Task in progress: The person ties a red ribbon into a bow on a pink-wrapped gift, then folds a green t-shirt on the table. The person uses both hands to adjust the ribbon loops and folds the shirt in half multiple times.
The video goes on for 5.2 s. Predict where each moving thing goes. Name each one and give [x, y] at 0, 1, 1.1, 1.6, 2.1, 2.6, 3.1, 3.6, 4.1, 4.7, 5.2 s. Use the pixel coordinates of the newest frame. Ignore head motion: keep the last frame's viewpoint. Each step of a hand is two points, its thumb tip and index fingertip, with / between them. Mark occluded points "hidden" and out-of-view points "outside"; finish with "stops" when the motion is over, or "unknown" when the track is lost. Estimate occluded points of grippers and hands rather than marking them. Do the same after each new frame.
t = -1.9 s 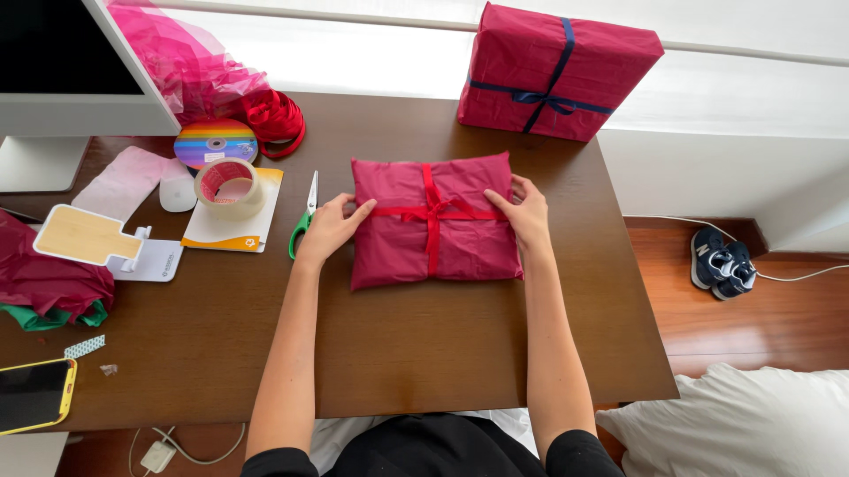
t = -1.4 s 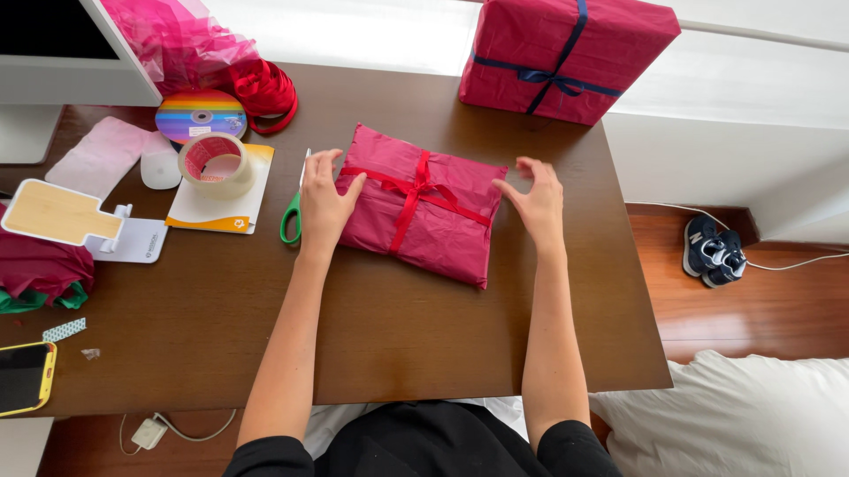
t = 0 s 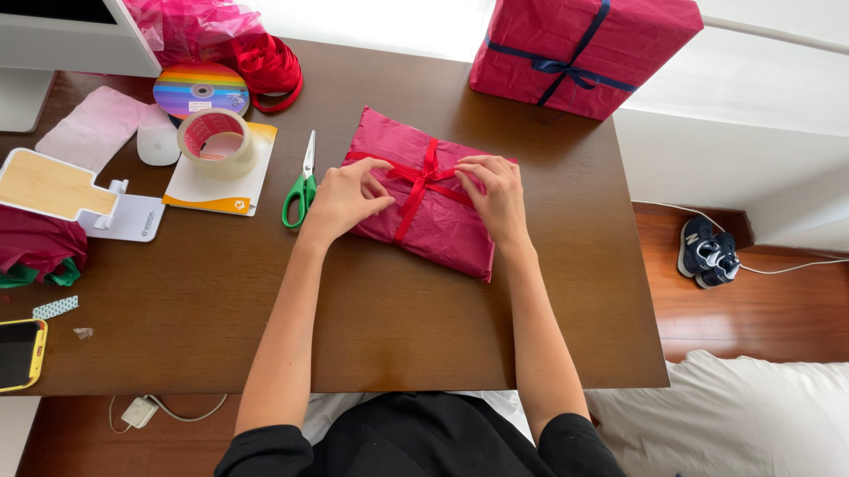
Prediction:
left hand: [388, 200]/[389, 169] [389, 178]/[385, 176] [396, 182]/[391, 175] [388, 177]/[382, 174] [389, 199]/[393, 178] [386, 177]/[381, 169] [382, 183]/[383, 161] [379, 186]/[384, 175] [402, 184]/[403, 170] [394, 179]/[396, 167] [323, 152]/[322, 136]
right hand: [459, 175]/[460, 167] [426, 188]/[427, 174] [426, 189]/[426, 174] [428, 187]/[427, 176] [420, 191]/[417, 173] [422, 192]/[417, 180] [426, 192]/[419, 179] [440, 181]/[443, 156] [433, 180]/[438, 159] [430, 168]/[440, 147] [468, 196]/[475, 176]

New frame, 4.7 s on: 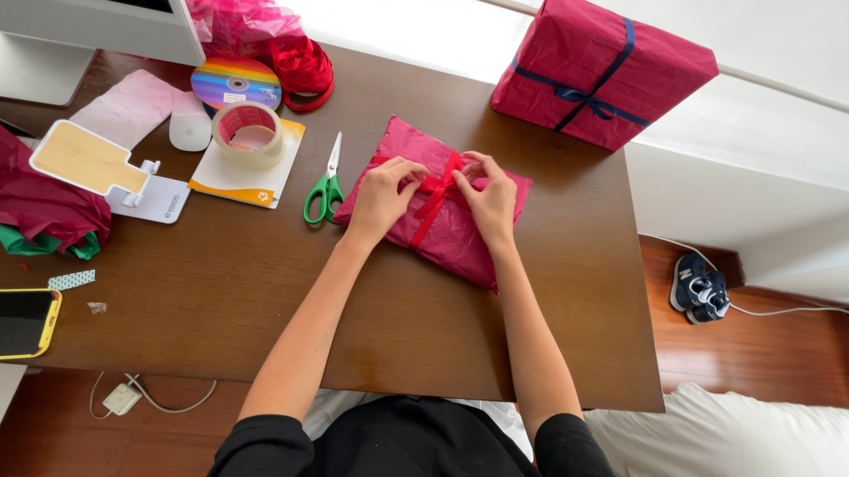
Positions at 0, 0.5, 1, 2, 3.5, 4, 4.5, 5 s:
pink-wrapped gift with red ribbon: [435, 201] [442, 201] [449, 192] [453, 188] [459, 195] [451, 195] [449, 194] [454, 174]
left hand: [421, 181]/[424, 170] [356, 149]/[357, 133] [368, 220]/[356, 193] [408, 252]/[445, 223] [448, 195]/[453, 185] [395, 153]/[386, 140] [394, 164]/[386, 152] [411, 179]/[409, 155]
right hand: [456, 174]/[467, 155] [493, 204]/[502, 185] [491, 269]/[487, 240] [462, 248]/[452, 224] [462, 177]/[474, 154] [502, 163]/[517, 150] [510, 173]/[507, 165] [524, 171]/[529, 150]

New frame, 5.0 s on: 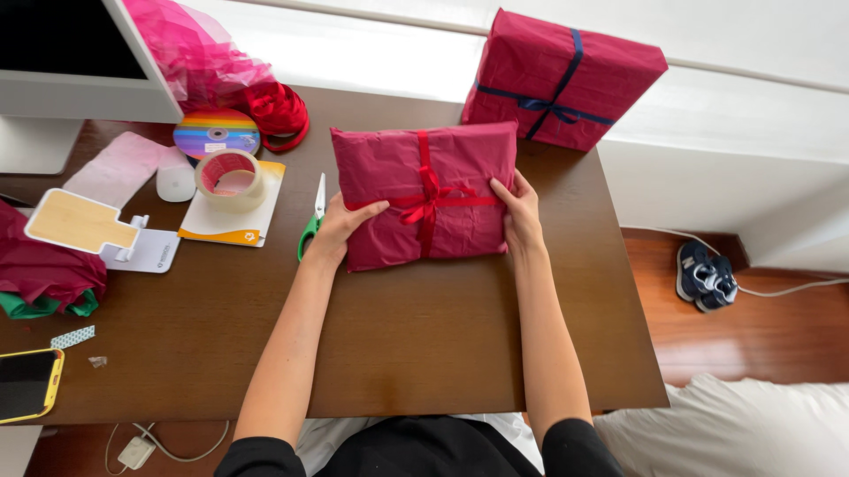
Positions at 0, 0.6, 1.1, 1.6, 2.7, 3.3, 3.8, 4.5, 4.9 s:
pink-wrapped gift with red ribbon: [426, 195] [428, 203] [428, 203] [427, 202] [429, 203] [424, 199] [410, 191] [403, 188] [410, 190]
left hand: [384, 205]/[381, 184] [387, 211]/[384, 193] [387, 210]/[385, 194] [387, 212]/[385, 194] [385, 212]/[384, 194] [379, 198]/[376, 187] [366, 195]/[360, 174] [363, 190]/[354, 171] [370, 190]/[363, 172]
right hand: [494, 182]/[496, 163] [460, 206]/[461, 185] [465, 192]/[469, 177] [430, 198]/[442, 181] [484, 174]/[510, 172] [485, 196]/[481, 188] [491, 223]/[488, 200] [488, 193]/[481, 192] [481, 186]/[470, 183]

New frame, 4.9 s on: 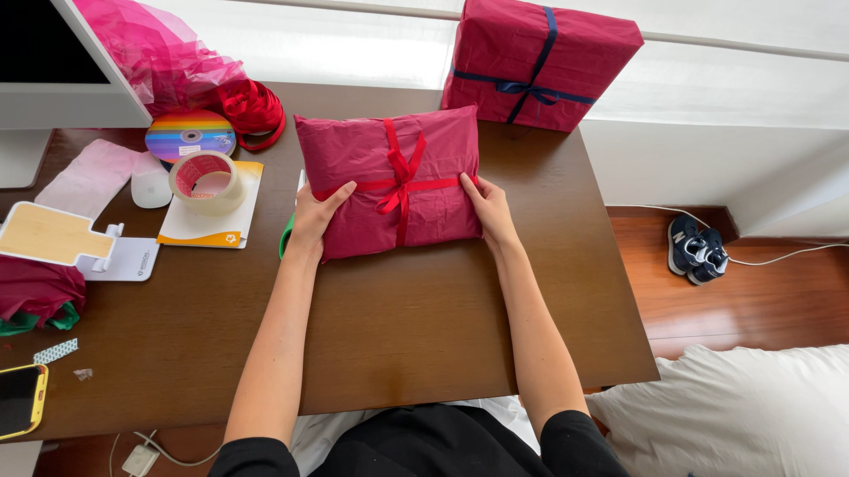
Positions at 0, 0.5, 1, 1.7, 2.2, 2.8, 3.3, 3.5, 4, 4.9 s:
pink-wrapped gift with red ribbon: [394, 183] [410, 186] [412, 197] [412, 193] [411, 195] [434, 161] [421, 218] [421, 218] [424, 210] [423, 209]
left hand: [352, 184]/[344, 166] [364, 183]/[335, 155] [386, 197]/[358, 159] [395, 215]/[380, 177] [354, 193]/[329, 181] [357, 200]/[333, 148] [322, 205]/[348, 171] [340, 187]/[330, 169] [350, 182]/[324, 161] [365, 156]/[361, 152]
right hand: [466, 175]/[455, 173] [477, 172]/[470, 171] [414, 246]/[414, 237] [416, 248]/[407, 234] [475, 195]/[491, 180] [501, 193]/[507, 172] [502, 200]/[495, 176] [481, 209]/[502, 179] [482, 190]/[494, 170] [462, 161]/[465, 148]

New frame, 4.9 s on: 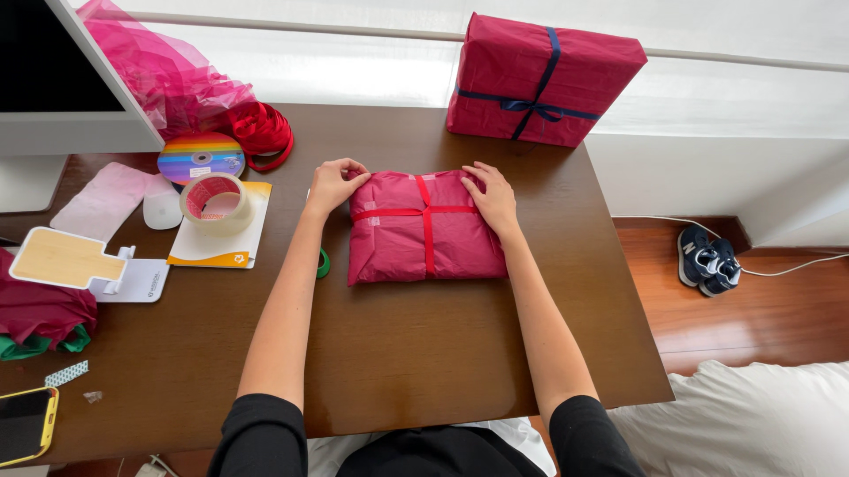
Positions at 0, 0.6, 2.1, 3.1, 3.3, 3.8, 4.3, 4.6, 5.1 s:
pink-wrapped gift with red ribbon: [426, 227] [429, 231] [463, 232] [463, 232] [463, 232] [460, 229] [475, 240] [473, 231] [480, 176]
pink-wrapped box with navy ribbon: [541, 81] [541, 81] [533, 91] [513, 131] [512, 133] [525, 172] stops
left hand: [367, 175]/[364, 171] [350, 252]/[387, 216] [468, 117]/[437, 88] [466, 136]/[444, 164] [461, 135]/[443, 160] [404, 202]/[386, 186] [425, 236]/[423, 226] [439, 236]/[427, 214] [449, 158]/[449, 153]
right hand: [464, 179]/[466, 166] [504, 236]/[483, 206] [596, 116]/[597, 111] [579, 126]/[577, 155] [584, 125]/[591, 162] [566, 206]/[577, 198] [540, 228]/[538, 214] [540, 223]/[541, 202] [552, 211]/[536, 207]

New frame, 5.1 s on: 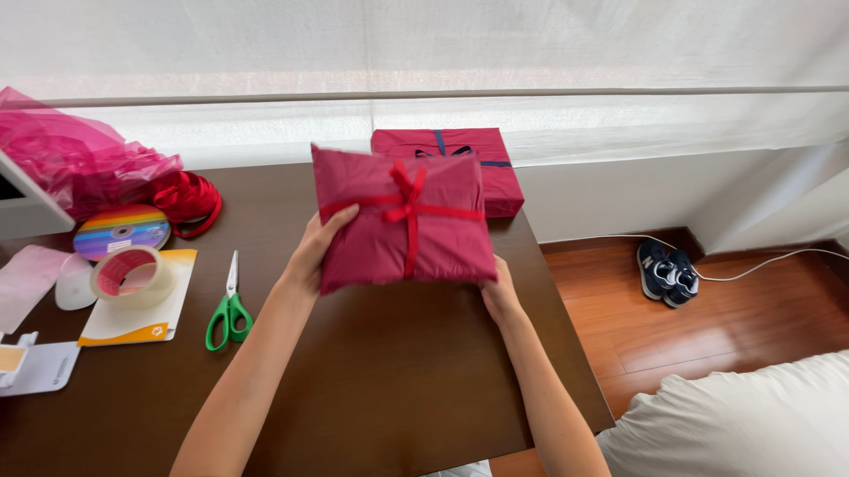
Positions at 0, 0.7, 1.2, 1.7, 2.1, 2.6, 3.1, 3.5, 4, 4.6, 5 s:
pink-wrapped gift with red ribbon: [403, 217] [444, 156] stops
green-handled scissors: [229, 307] [229, 307] [229, 307] [229, 307] [229, 307] [229, 307] [225, 307] [222, 314] [82, 348] [103, 354] [13, 388]
left hand: [352, 208]/[360, 200] [374, 160]/[354, 154] [449, 181]/[439, 152] [400, 266]/[403, 234] [315, 389]/[322, 349] [267, 411]/[241, 364] [241, 329]/[230, 301] [224, 328]/[199, 291] [117, 359]/[46, 347] [127, 340]/[84, 331] [98, 369]/[83, 361]
right hand: [480, 245]/[467, 241] [452, 263]/[441, 259] [445, 265]/[435, 265] [443, 269]/[435, 268] [442, 273]/[437, 272] [403, 302]/[417, 255] [268, 320]/[275, 279] [287, 303]/[287, 277] [289, 304]/[285, 280] [289, 301]/[286, 287] [274, 326]/[295, 323]

